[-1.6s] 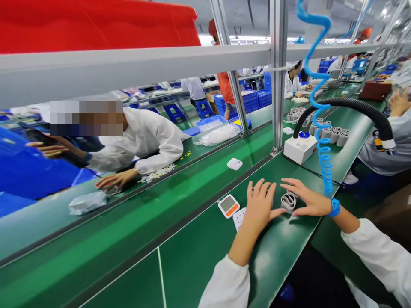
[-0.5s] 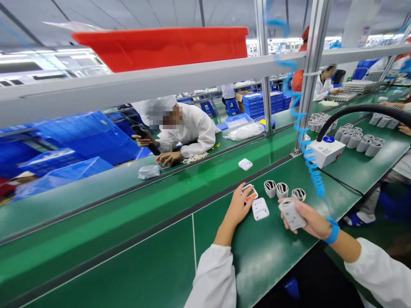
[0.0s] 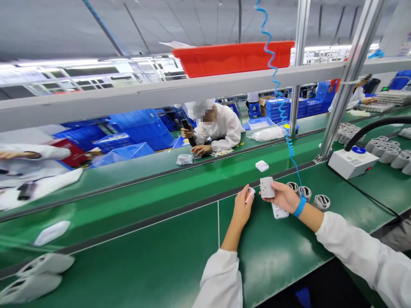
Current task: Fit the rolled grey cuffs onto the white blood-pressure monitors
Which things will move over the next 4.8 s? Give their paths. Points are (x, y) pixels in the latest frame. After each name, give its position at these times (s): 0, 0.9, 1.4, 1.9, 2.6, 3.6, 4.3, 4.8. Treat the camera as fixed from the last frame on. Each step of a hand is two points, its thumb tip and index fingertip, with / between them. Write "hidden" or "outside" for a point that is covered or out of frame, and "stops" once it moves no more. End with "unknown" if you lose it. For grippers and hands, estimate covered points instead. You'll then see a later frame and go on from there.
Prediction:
white monitor with orange trim: (250, 194) (249, 199) (252, 198) (253, 195) (254, 195) (262, 199) (247, 170) (256, 152)
rolled grey cuff: (267, 187) (260, 197) (261, 197) (261, 200) (260, 202) (265, 211) (246, 177) (254, 157)
white blood-pressure monitor: hidden (299, 150) (299, 150) (299, 150) (299, 150) (299, 150) (299, 150) (281, 160)
left hand: (251, 194)/(249, 186) (245, 203)/(248, 190) (257, 209)/(247, 190) (253, 200)/(256, 198) (258, 205)/(257, 197) (263, 212)/(263, 203) (247, 200)/(241, 189) (256, 207)/(255, 195)
right hand: (271, 185)/(264, 184) (261, 201)/(258, 194) (258, 203)/(259, 194) (261, 209)/(257, 195) (265, 205)/(257, 192) (266, 211)/(257, 200) (250, 169)/(251, 168) (257, 151)/(261, 150)

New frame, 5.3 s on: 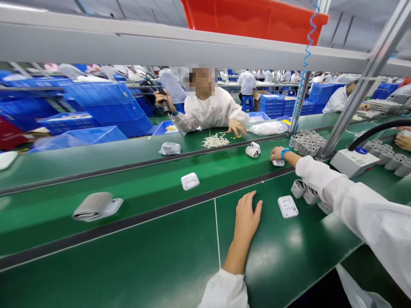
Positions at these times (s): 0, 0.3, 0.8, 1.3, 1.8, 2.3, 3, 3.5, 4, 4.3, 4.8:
white blood-pressure monitor: (278, 162) (264, 205) (268, 204) (271, 205) (265, 202) (268, 199) (275, 197) (275, 193) (274, 195) (276, 192) (282, 196)
rolled grey cuff: (326, 205) (326, 204) (326, 202) (320, 220) (275, 205) (275, 206) (276, 204) (277, 200) (274, 207) (273, 207) (270, 215)
left hand: (260, 202)/(257, 191) (270, 208)/(255, 186) (270, 204)/(258, 188) (252, 194)/(261, 188) (249, 200)/(260, 189) (258, 207)/(265, 191) (270, 212)/(263, 189) (270, 202)/(266, 190) (271, 204)/(269, 199) (273, 206)/(269, 199) (274, 211)/(269, 203)
right hand: (265, 159)/(267, 157) (252, 204)/(250, 196) (323, 207)/(318, 189) (321, 235)/(312, 210) (279, 208)/(271, 197) (278, 210)/(273, 197) (275, 212)/(276, 200) (279, 206)/(274, 192) (282, 209)/(269, 202) (284, 201)/(273, 190) (280, 208)/(270, 197)

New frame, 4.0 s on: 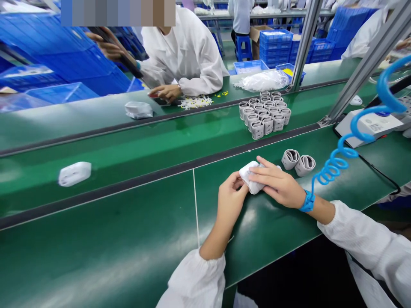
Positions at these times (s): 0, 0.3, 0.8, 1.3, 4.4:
white blood-pressure monitor: (249, 172) (250, 170) (254, 174) (258, 178) (293, 87)
rolled grey cuff: (256, 181) (254, 182) (255, 189) (260, 191) (291, 96)
left hand: (253, 179)/(251, 173) (254, 182)/(251, 173) (256, 186)/(252, 176) (257, 192)/(254, 180) unknown
right hand: (263, 186)/(246, 179) (265, 179)/(253, 164) (261, 184)/(252, 170) (264, 187)/(253, 174) (283, 130)/(278, 130)

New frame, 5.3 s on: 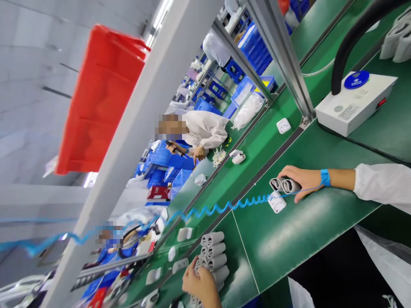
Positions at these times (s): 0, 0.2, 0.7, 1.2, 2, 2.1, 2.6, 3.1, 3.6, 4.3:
white blood-pressure monitor: (277, 202) (277, 202) (277, 202) (278, 197) (249, 200) (250, 199) (250, 202) (251, 207) (252, 208) (250, 202)
rolled grey cuff: (290, 186) (287, 183) (301, 141) (320, 154) (267, 180) (267, 180) (267, 183) (263, 193) (264, 196) (261, 192)
rolled grey cuff: (276, 184) (276, 184) (280, 175) (287, 161) stops
left hand: (203, 260)/(200, 253) (240, 223)/(236, 213) (282, 172)/(281, 162) (288, 196)/(271, 174) (253, 207)/(243, 190) (255, 206)/(244, 188) (242, 212)/(244, 190) (234, 208)/(244, 191) (242, 208)/(248, 190) (249, 202)/(247, 191)
right hand: (294, 201)/(278, 180) (291, 193)/(279, 182) (297, 147)/(296, 139) (316, 155)/(311, 154) (259, 183)/(257, 184) (260, 181)/(257, 183) (260, 184)/(256, 184) (259, 200)/(255, 194) (260, 205)/(256, 196) (260, 203)/(255, 190)

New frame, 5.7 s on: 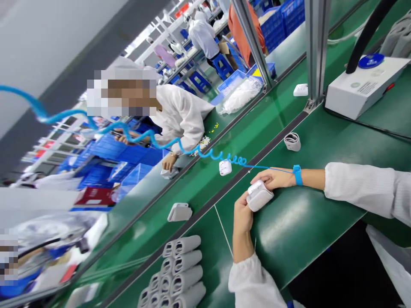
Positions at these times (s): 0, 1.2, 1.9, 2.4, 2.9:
white blood-pressure monitor: (256, 187) (251, 192) (223, 163) (206, 147) (206, 147)
rolled grey cuff: (260, 198) (241, 197) (214, 175) (195, 161) (195, 161)
left hand: (262, 198)/(260, 188) (247, 189)/(242, 178) (249, 185)/(245, 177) (251, 184)/(252, 177) (252, 183)/(255, 178)

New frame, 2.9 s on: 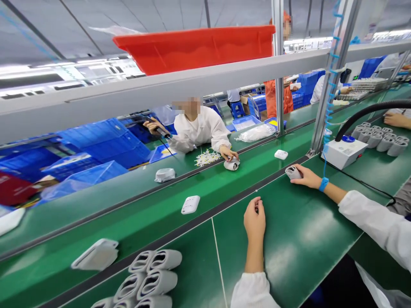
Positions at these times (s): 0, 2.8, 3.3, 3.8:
rolled grey cuff: (293, 173) (267, 197) (267, 199) (267, 201)
white blood-pressure monitor: (281, 155) (255, 209) (258, 210) (257, 211)
left hand: (259, 202)/(260, 198) (241, 206)/(252, 195) (248, 203)/(255, 197) (247, 204)/(255, 197)
right hand: (290, 181)/(288, 169) (270, 200)/(261, 195) (269, 202)/(261, 195) (269, 204)/(261, 198)

